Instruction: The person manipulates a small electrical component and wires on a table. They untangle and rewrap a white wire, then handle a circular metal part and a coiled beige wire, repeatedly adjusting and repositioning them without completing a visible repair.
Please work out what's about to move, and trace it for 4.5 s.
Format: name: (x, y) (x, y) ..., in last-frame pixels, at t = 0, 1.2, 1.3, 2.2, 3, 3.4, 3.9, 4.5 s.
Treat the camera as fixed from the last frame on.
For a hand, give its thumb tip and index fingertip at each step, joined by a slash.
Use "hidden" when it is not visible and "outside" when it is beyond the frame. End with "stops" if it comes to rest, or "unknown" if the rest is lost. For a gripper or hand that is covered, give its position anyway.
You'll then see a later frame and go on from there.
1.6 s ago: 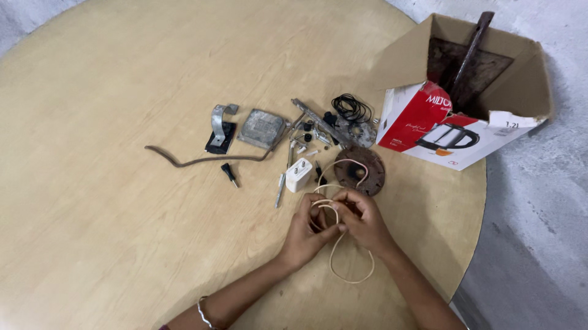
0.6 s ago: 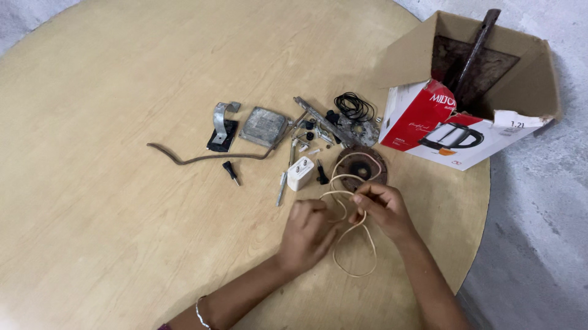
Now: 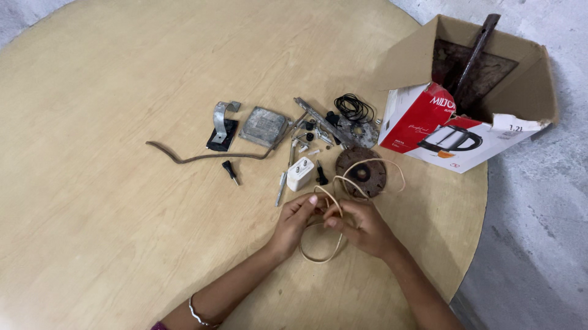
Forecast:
beige wire: (340, 211) (335, 209) (333, 209) (333, 205) (329, 202) (348, 198) (339, 200) (342, 195)
left hand: (313, 198)/(329, 196) (320, 200)/(337, 205) (315, 199)/(331, 208) (306, 196)/(320, 211) (278, 168)/(294, 181) (290, 172)/(302, 187) (297, 179)/(308, 197) (308, 187)/(317, 203)
right hand: (329, 222)/(328, 218) (331, 226)/(338, 219) (329, 224)/(338, 214) (326, 242)/(320, 208) (339, 237)/(350, 236) (373, 196)/(387, 205) (344, 202)/(349, 186) (353, 207)/(352, 205)

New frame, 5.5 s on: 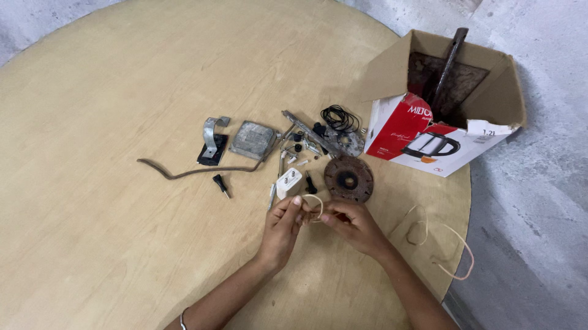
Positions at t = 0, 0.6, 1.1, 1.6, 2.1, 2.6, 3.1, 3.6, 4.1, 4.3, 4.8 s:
beige wire: (321, 213) (317, 214) (346, 244) (337, 232) (344, 214) (335, 213) (332, 214) (328, 206) stops
left hand: (296, 199)/(309, 211) (313, 216)/(319, 227) (341, 261)/(345, 249) (326, 232)/(322, 247) (341, 245)/(336, 236) (329, 252)/(330, 241) (325, 243)/(327, 230) (328, 245)/(328, 224) (323, 241)/(327, 225) (323, 242)/(327, 225) (332, 245)/(327, 218)
right hand: (322, 219)/(315, 214) (326, 218)/(342, 227) (342, 242)/(361, 233) (344, 235)/(348, 236) (332, 215)/(344, 214) (342, 213)/(353, 211) (339, 233)/(336, 218) (334, 203)/(336, 205) (338, 197)/(341, 197) (338, 197)/(339, 197) (336, 203)/(327, 195)

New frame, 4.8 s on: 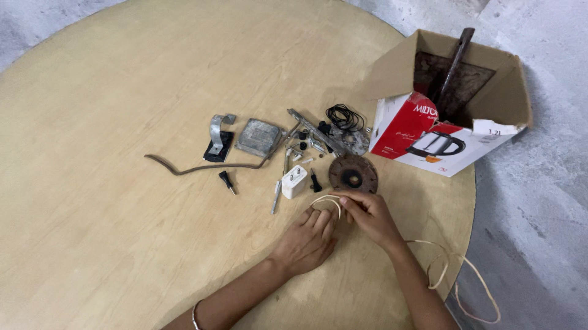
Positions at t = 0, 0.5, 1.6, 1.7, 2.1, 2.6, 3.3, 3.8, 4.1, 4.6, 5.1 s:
beige wire: (332, 199) (328, 196) (332, 192) (332, 191) (328, 194) (339, 198) (338, 200) (344, 197) (340, 191) (338, 199) (344, 205)
left hand: (336, 242)/(331, 215) (339, 243)/(330, 207) (342, 220)/(345, 193) (338, 205)/(348, 195) (319, 185)/(336, 191) (322, 178)/(328, 192) (323, 182)/(324, 197) (330, 189)/(342, 198) (331, 183)/(344, 189) (328, 184)/(340, 194) (336, 187)/(347, 202)
right hand: (340, 200)/(332, 193) (336, 202)/(331, 187) (344, 196)/(345, 185) (344, 197)/(344, 188) (329, 210)/(330, 195) (382, 181)/(366, 182) (344, 213)/(349, 197) (352, 191)/(350, 191) (350, 187)/(346, 190) (342, 199)/(338, 198) (355, 227)/(337, 196)

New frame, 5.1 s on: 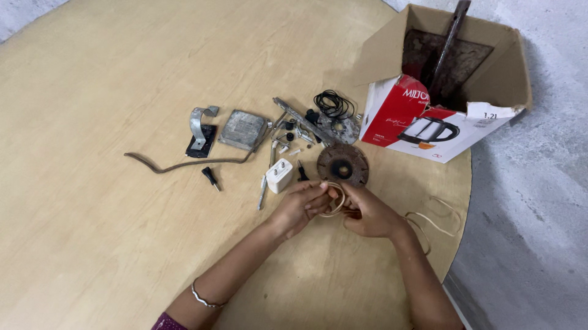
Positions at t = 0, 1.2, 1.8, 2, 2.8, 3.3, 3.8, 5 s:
beige wire: (333, 199) (330, 189) (322, 218) (331, 197) (303, 189) (307, 173) (288, 175) (295, 191)
left hand: (324, 181)/(335, 196) (313, 170)/(328, 183) (320, 208)/(324, 222) (328, 210)/(323, 215) (304, 175)/(313, 183) (288, 168)/(306, 175) (265, 159)/(279, 166) (287, 172)/(286, 185)
right hand: (345, 220)/(326, 189) (336, 209)/(334, 210) (346, 218)/(353, 218) (349, 198)/(355, 201) (313, 190)/(315, 197) (311, 182)/(305, 184) (290, 203)/(302, 207) (292, 214)/(293, 195)

